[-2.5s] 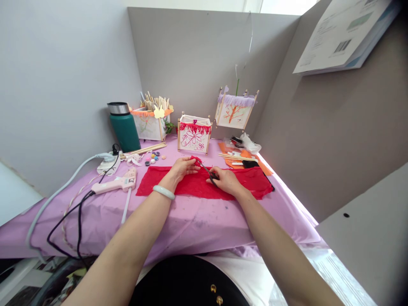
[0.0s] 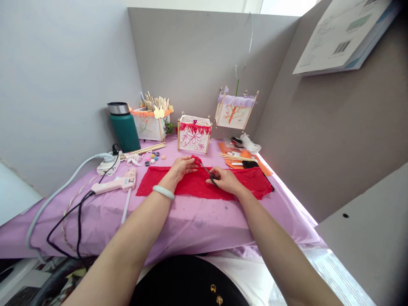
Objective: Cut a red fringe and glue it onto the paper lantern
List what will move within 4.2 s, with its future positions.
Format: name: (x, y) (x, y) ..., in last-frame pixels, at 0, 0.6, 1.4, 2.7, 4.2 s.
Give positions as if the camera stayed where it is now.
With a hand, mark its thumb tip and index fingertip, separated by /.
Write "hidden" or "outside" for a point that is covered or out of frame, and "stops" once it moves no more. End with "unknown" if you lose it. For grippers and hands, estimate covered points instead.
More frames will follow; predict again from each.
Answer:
left hand: (196, 160)/(196, 160) (196, 161)/(197, 161) (197, 161)/(198, 161) (192, 157)/(193, 156) (179, 149)/(179, 146)

